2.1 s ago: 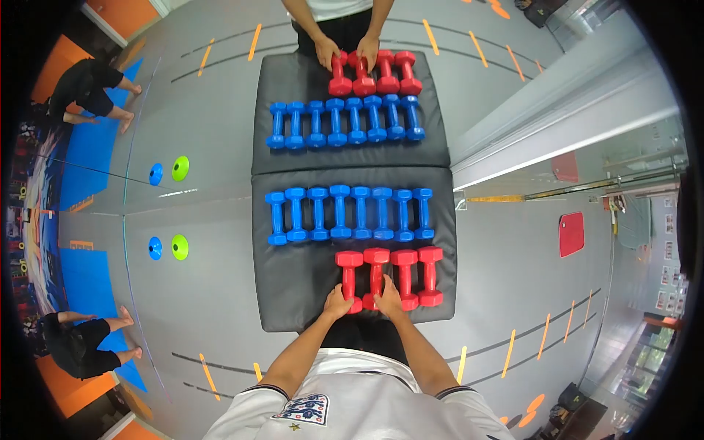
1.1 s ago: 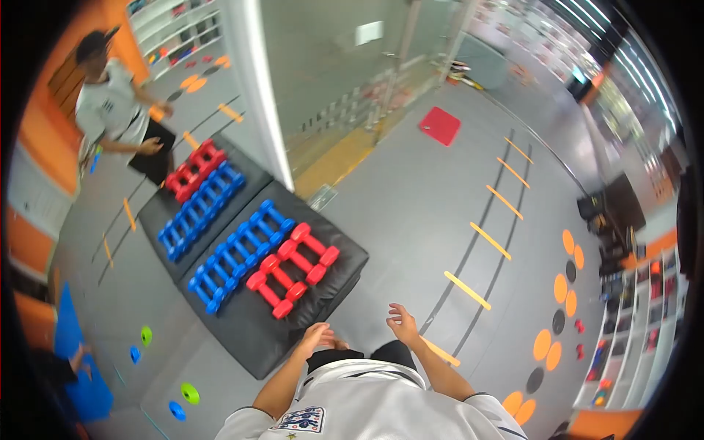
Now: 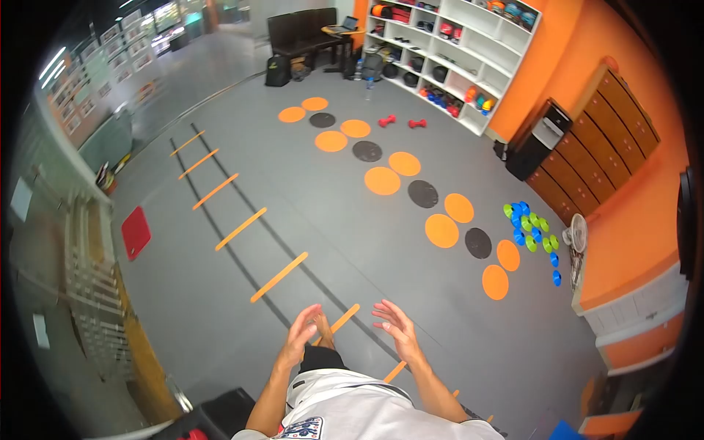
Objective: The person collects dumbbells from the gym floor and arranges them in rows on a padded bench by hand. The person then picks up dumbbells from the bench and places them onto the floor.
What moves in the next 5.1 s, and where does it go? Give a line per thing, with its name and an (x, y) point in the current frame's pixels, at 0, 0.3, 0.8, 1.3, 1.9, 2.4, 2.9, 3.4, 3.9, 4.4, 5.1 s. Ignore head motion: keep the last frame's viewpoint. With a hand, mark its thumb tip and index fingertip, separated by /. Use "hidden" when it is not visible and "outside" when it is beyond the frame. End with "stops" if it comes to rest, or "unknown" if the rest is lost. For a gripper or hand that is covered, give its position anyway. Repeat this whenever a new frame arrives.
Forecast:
left hand: (315, 327)/(317, 306) (354, 231)/(359, 217) (433, 157)/(435, 151) (450, 114)/(448, 113) (466, 82)/(466, 83) (459, 67)/(456, 67) (438, 59)/(436, 60) (430, 58)/(426, 58) (416, 77)/(411, 76) (402, 103)/(397, 101) (394, 118)/(391, 118)
right hand: (384, 325)/(383, 302) (394, 229)/(397, 210) (474, 172)/(472, 169) (481, 114)/(477, 113) (484, 95)/(481, 96) (474, 71)/(471, 72) (452, 64)/(450, 66) (441, 65)/(437, 65) (428, 88)/(426, 90) (417, 118)/(415, 116) (420, 119)/(415, 115)

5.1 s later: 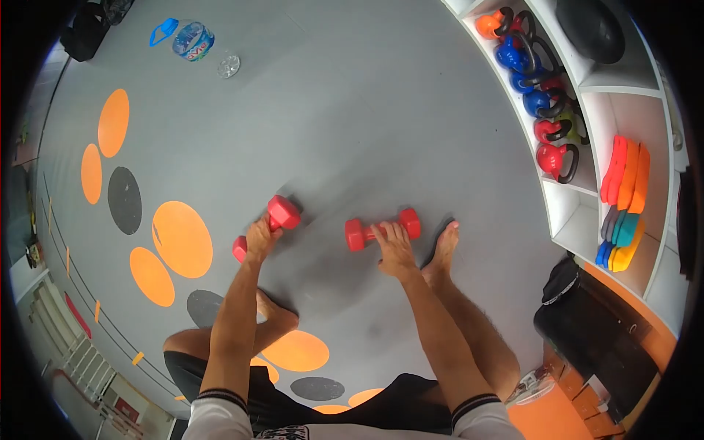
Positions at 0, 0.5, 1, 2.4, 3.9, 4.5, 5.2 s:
red dumbbell: (265, 229) (314, 306) (283, 374) hidden hidden outside outside
red dumbbell: (383, 230) (382, 228) (365, 313) hidden hidden outside outside
left hand: (280, 231)/(272, 221) (330, 300)/(328, 291) (298, 377)/(293, 373) unknown
right hand: (383, 260)/(376, 227) (373, 241)/(371, 225) (347, 324)/(357, 319) unknown

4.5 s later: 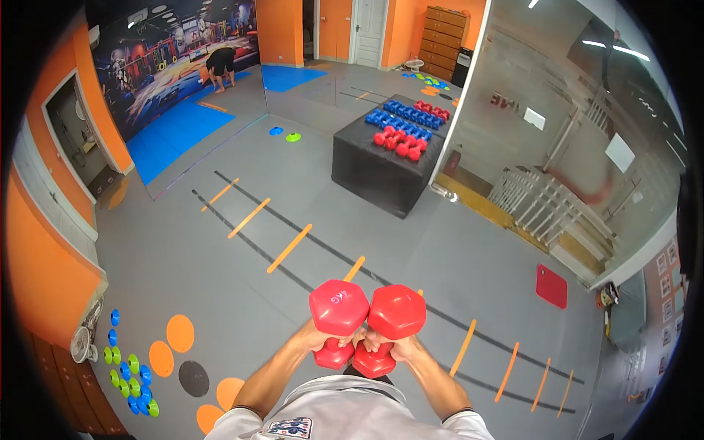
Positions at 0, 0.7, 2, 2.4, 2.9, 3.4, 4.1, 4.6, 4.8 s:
red dumbbell: (337, 320) (318, 135) (352, 73) (363, 81) (367, 106) (365, 125) stops
red dumbbell: (388, 327) (346, 128) (365, 72) (374, 83) (376, 110) (376, 128) stops
left hand: (350, 335)/(348, 328) (326, 136)/(324, 135) (356, 72)/(356, 74) (367, 81)/(368, 81) (372, 105)/(372, 106) (369, 122)/(368, 125) (357, 114)/(358, 117) (336, 117)/(337, 119) (325, 123)/(325, 126)
right hand: (370, 337)/(373, 329) (337, 130)/(338, 131) (360, 70)/(361, 71) (370, 81)/(372, 82) (374, 107)/(376, 108) (374, 123)/(376, 128) (376, 120)/(381, 123) (371, 130)/(377, 132) (371, 137)/(377, 139)

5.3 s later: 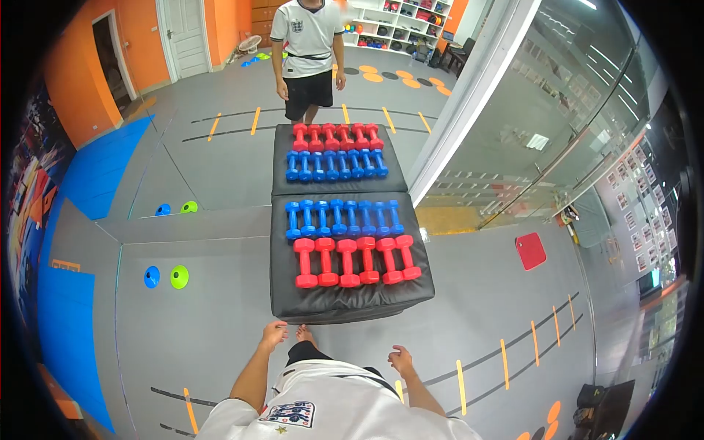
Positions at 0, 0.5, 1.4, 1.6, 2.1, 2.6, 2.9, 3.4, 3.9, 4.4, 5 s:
left hand: (284, 328)/(287, 324) (273, 422)/(276, 424) (249, 417)/(250, 414) (248, 427)/(249, 426) (252, 410)/(252, 404) (236, 417)/(237, 414) (229, 378)/(232, 375) (256, 312)/(256, 303) (282, 260)/(284, 261) (312, 205)/(315, 213) (344, 217)/(335, 214)
right hand: (392, 356)/(394, 347) (397, 398)/(398, 393) (359, 400)/(359, 393) (360, 403)/(360, 396) (356, 407)/(357, 399) (351, 401)/(356, 392) (331, 381)/(340, 370) (324, 313)/(333, 300) (327, 272)/(339, 265) (338, 259)/(355, 253) (347, 259)/(351, 258)

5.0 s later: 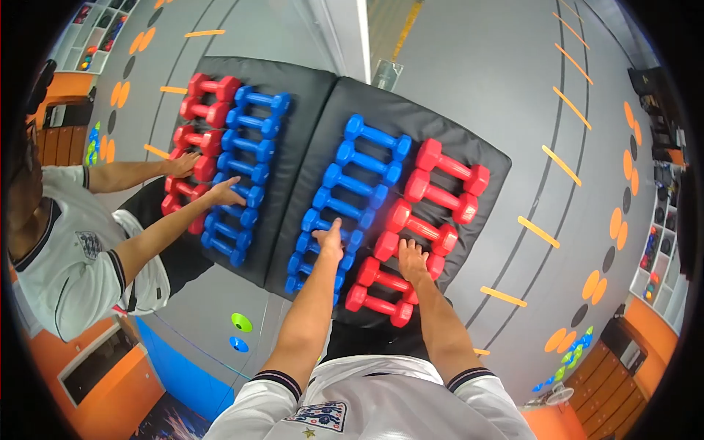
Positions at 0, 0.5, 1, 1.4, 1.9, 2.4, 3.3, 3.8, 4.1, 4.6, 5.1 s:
red dumbbell: (409, 255) (410, 256) (415, 269) (458, 405) outside outside (648, 356) hidden hidden hidden hidden
blue 2 kg dumbbell: (332, 230) (328, 261) (322, 381) (361, 425) outside (571, 431) (651, 333) hidden hidden hidden hidden
left hand: (337, 220)/(324, 227) (329, 250)/(329, 251) (329, 373)/(325, 375) (379, 426)/(372, 427) outside (561, 437)/(568, 436) (646, 344)/(648, 339) unknown
right hand: (404, 255)/(404, 246) (405, 257)/(405, 245) (406, 280)/(408, 257) (440, 410)/(450, 396) outside outside/(574, 439) (649, 353)/(655, 348) unknown

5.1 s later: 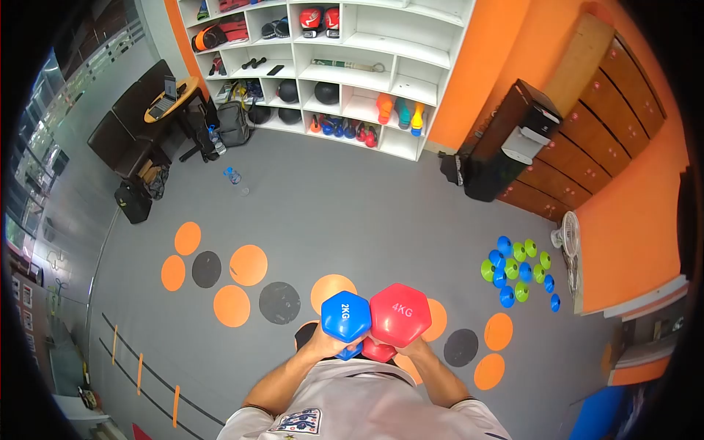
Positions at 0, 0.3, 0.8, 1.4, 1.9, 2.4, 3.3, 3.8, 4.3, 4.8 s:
red dumbbell: (396, 320) (365, 211) (346, 137) (347, 159) (341, 200) (340, 213) (337, 212) (337, 212) (337, 212) hidden
blue 2 kg dumbbell: (347, 321) (326, 213) (318, 131) (325, 154) (326, 187) (329, 193) stops
left hand: (364, 335)/(362, 325) (338, 220)/(335, 216) (327, 133)/(326, 131) (332, 152)/(331, 152) (331, 186)/(328, 185) (330, 193)/(328, 190) (322, 141)/(317, 145) (306, 179)/(297, 185) (350, 289)/(347, 300) (444, 328)/(442, 334)
right hand: (368, 338)/(373, 312) (343, 222)/(346, 203) (332, 136)/(334, 135) (341, 154)/(343, 153) (339, 195)/(340, 196) (338, 208)/(345, 210) (375, 147)/(374, 144) (365, 148)/(360, 148) (349, 171)/(342, 175) (363, 238)/(355, 246)

